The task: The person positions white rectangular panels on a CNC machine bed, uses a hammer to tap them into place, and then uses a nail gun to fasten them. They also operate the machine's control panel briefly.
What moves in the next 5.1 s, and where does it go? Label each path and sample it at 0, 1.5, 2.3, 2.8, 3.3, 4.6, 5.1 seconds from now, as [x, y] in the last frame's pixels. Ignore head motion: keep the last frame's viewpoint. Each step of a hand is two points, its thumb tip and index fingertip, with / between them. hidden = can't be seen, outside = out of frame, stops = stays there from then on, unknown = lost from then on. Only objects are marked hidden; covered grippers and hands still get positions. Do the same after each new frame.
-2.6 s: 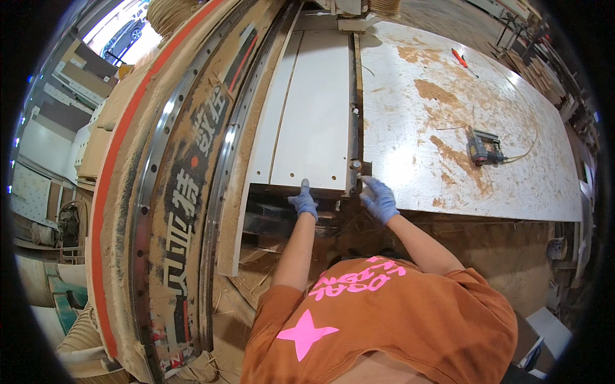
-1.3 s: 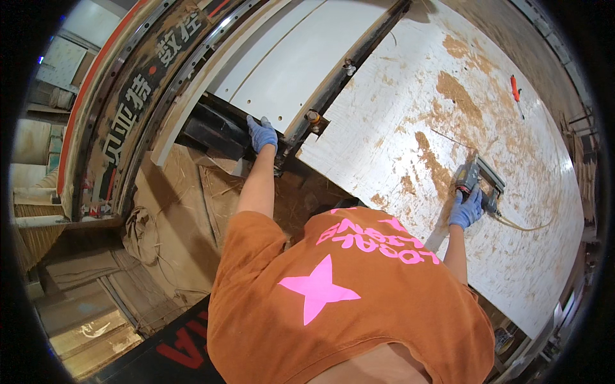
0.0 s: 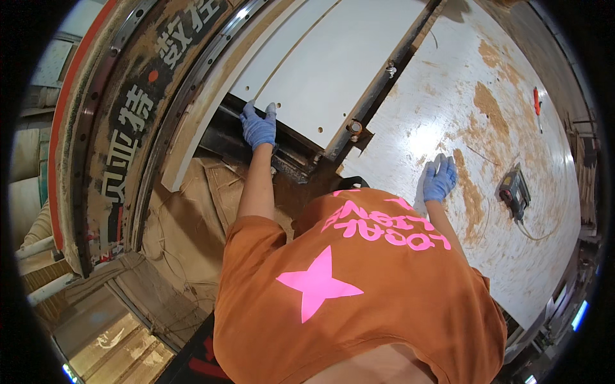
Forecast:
white rectangular panel with drilled holes: [341, 65] [354, 43] [354, 43] [354, 43] [354, 43] [333, 54] [331, 51]
second white rectangular panel with drilled holes: [283, 40] [283, 40] [283, 40] [283, 40] [280, 36] [285, 26] [300, 16]
left hand: [274, 104]/[250, 101] [262, 106]/[248, 107] [261, 106]/[247, 106] [265, 110]/[255, 109] [283, 112]/[268, 107] [262, 99]/[250, 92] [294, 105]/[285, 99]
right hand: [430, 164]/[442, 155] [426, 166]/[437, 158] [424, 165]/[436, 157] [422, 156]/[432, 149] [349, 133]/[357, 125] [333, 126]/[339, 124] [332, 136]/[340, 126]

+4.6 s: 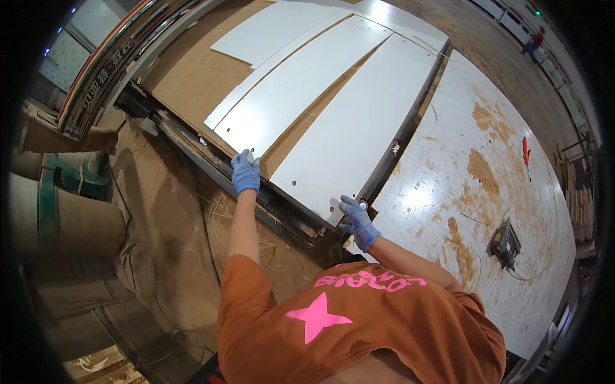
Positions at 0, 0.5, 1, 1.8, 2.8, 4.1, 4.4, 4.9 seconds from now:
white rectangular panel with drilled holes: [363, 123] [365, 120] [386, 105] outside stops
left hand: [257, 160]/[245, 150] [293, 172]/[282, 164] [289, 175]/[277, 164] [426, 277]/[439, 260] [456, 379]/[457, 382] outside outside outside
right hand: [339, 201]/[341, 197] [335, 211]/[341, 199] [333, 206]/[330, 202] [451, 286]/[451, 277] outside outside stops

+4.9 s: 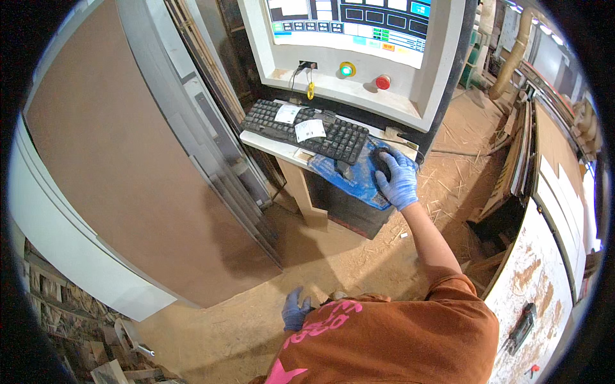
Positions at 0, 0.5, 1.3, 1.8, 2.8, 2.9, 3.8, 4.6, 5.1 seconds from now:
left hand: [308, 299]/[300, 287] [310, 298]/[301, 287] [308, 294]/[300, 285] [292, 315]/[284, 309] [179, 370]/[179, 371] [168, 368]/[170, 370] [120, 346]/[122, 349] [132, 331]/[133, 335] [122, 333]/[124, 334]
right hand: [380, 174]/[383, 155] [382, 174]/[385, 156] [370, 172]/[375, 153] [284, 285]/[273, 279] [198, 305]/[203, 299] [179, 307]/[181, 302] [118, 309]/[122, 306] [116, 318]/[117, 307] [115, 316]/[116, 307]

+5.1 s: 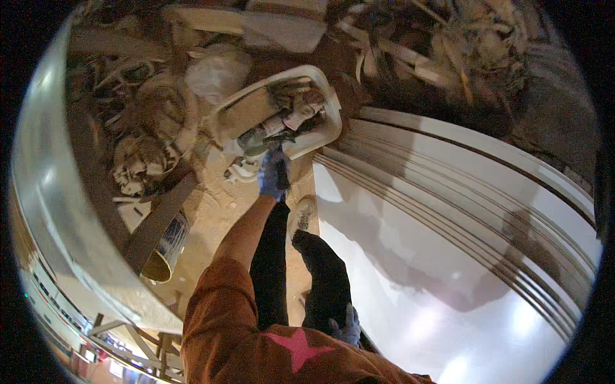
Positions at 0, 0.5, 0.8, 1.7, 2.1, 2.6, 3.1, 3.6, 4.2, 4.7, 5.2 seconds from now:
blue-handled claw hammer: [281, 168] [284, 334] [258, 370] outside outside outside outside outside outside stops
left hand: [286, 156]/[280, 146] [281, 336]/[272, 329] [244, 375]/[230, 367] [276, 381]/[280, 379] [285, 373]/[287, 369] outside outside outside outside stops
right hand: [328, 322]/[349, 305] [322, 307]/[312, 298] [244, 355]/[245, 350] outside outside outside outside outside outside stops

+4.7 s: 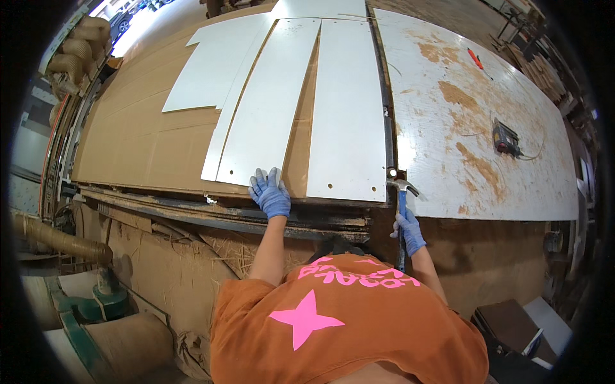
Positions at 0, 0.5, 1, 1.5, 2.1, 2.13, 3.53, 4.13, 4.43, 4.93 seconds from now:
white rectangular panel with drilled holes: [348, 106] [348, 124] [347, 121] [347, 119] [347, 116] [347, 117] [348, 112] [348, 103] stops
blue-handled claw hammer: [403, 216] [399, 221] [398, 215] [392, 212] [391, 208] [393, 210] [384, 206] [405, 202] [430, 200] [387, 199]
left hand: [282, 182]/[274, 168] [322, 192]/[312, 171] [311, 186]/[305, 169] [311, 184]/[303, 167] [307, 182]/[297, 166] [307, 182]/[296, 166] [300, 179]/[286, 162] [314, 179]/[295, 162] [313, 187]/[293, 175] [309, 178]/[304, 180]
right hand: [396, 214]/[396, 208] [396, 215]/[394, 210] [398, 206]/[394, 204] [397, 201]/[393, 200] [396, 197]/[390, 199] [394, 198]/[388, 201] [386, 194]/[381, 201] [405, 190]/[400, 194] [422, 189]/[422, 192] [377, 192]/[376, 194]

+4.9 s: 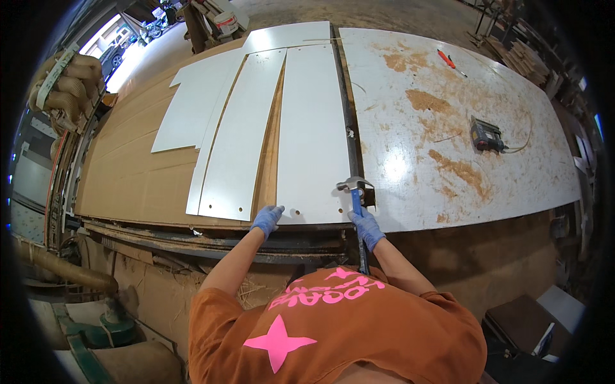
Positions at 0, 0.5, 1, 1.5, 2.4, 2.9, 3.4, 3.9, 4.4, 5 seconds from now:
white rectangular panel with drilled holes: [312, 130] [311, 128] [312, 126] [304, 123] [409, 113] [427, 154] [415, 185] [419, 182] [417, 179] [431, 175]
blue-handled claw hammer: [358, 219] [358, 219] [353, 213] [354, 201] [418, 255] [441, 275] [420, 279] [427, 283] [434, 290] [447, 268]
left hand: [282, 207]/[279, 209] [274, 208]/[273, 212] [275, 207]/[274, 211] [269, 190]/[277, 191] [430, 256]/[411, 207] [405, 271]/[426, 246] [375, 262]/[392, 238] [390, 262]/[401, 242] [411, 244]/[416, 241] [428, 241]/[432, 240]
right hand: [347, 213]/[348, 215] [347, 210]/[347, 209] [342, 209]/[344, 209] [341, 203]/[345, 203] [417, 246]/[414, 241] [446, 257]/[438, 250] [432, 260]/[426, 254] [434, 268]/[433, 265] [439, 273]/[436, 273] [451, 251]/[449, 254]

